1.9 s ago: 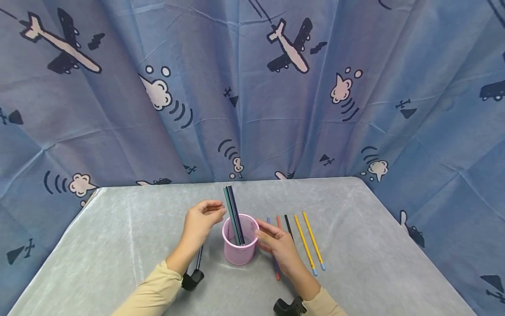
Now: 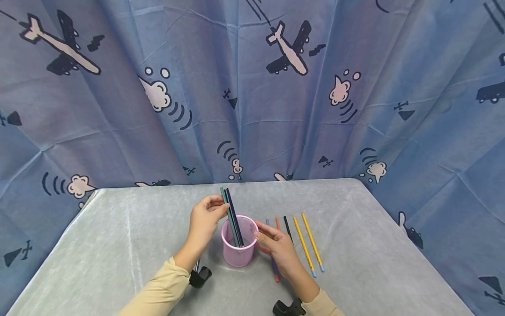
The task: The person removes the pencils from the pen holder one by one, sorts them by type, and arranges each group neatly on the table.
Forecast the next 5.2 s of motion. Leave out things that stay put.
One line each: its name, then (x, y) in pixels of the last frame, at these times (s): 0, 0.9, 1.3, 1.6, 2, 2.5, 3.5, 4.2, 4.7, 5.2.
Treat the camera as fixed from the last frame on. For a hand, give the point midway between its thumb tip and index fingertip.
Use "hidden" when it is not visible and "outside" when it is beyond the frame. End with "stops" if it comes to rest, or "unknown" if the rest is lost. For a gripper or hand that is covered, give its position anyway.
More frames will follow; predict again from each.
green pencil: (230, 217) (224, 211) (220, 206) (218, 202) (213, 203) (201, 204) (191, 224) (185, 237) (183, 244) (183, 248)
left hand: (236, 202) (229, 194) (224, 190) (221, 186) (214, 184) (202, 184) (201, 199) (201, 213) (199, 221) (199, 226)

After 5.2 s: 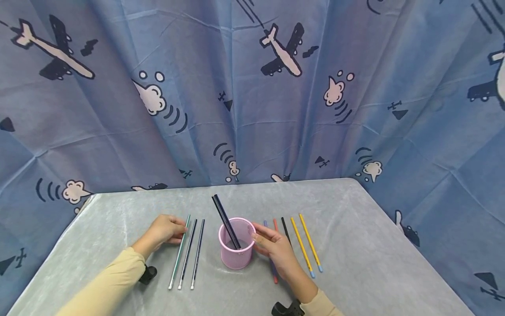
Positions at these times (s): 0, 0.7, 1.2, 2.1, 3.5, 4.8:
left hand: (196, 229) (195, 232) (195, 232) (196, 220) (228, 209) (231, 204)

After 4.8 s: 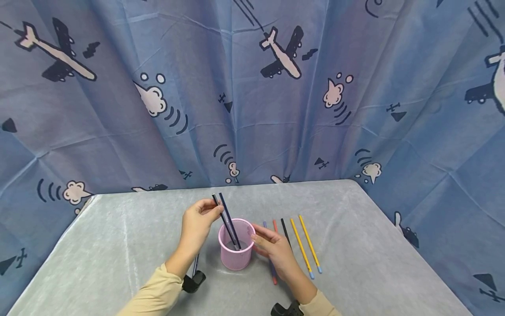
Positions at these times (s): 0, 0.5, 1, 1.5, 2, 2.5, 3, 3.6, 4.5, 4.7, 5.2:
blue-black pencil: (225, 223) (224, 219) (218, 215) (206, 210) (194, 213) (188, 223) (184, 230) (179, 237) (166, 245) (166, 247) (168, 249)
left hand: (230, 204) (228, 200) (220, 195) (206, 190) (193, 192) (194, 199) (194, 202) (197, 209) (185, 217) (185, 220) (188, 224)

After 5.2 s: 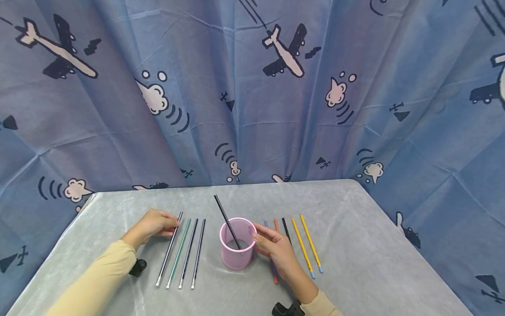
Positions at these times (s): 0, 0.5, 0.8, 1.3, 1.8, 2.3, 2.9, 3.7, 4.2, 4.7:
left hand: (189, 223) (189, 226) (188, 227) (188, 228) (188, 228) (201, 211) (221, 209) (232, 210) (235, 208) (230, 197)

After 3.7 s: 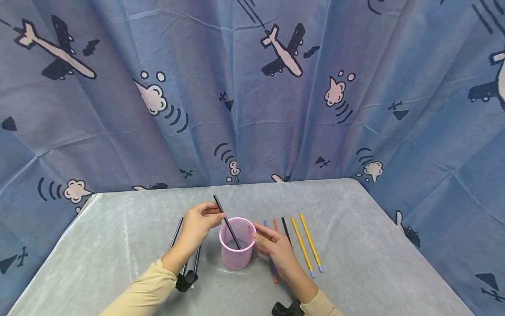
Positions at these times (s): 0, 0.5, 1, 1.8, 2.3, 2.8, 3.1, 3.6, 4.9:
navy blue pencil: (227, 222) (227, 222) (226, 214) (201, 203) (186, 203) (177, 207) (178, 212) (171, 220) (161, 241)
left hand: (231, 210) (234, 208) (229, 197) (203, 186) (187, 185) (181, 188) (182, 191) (180, 195) (180, 216)

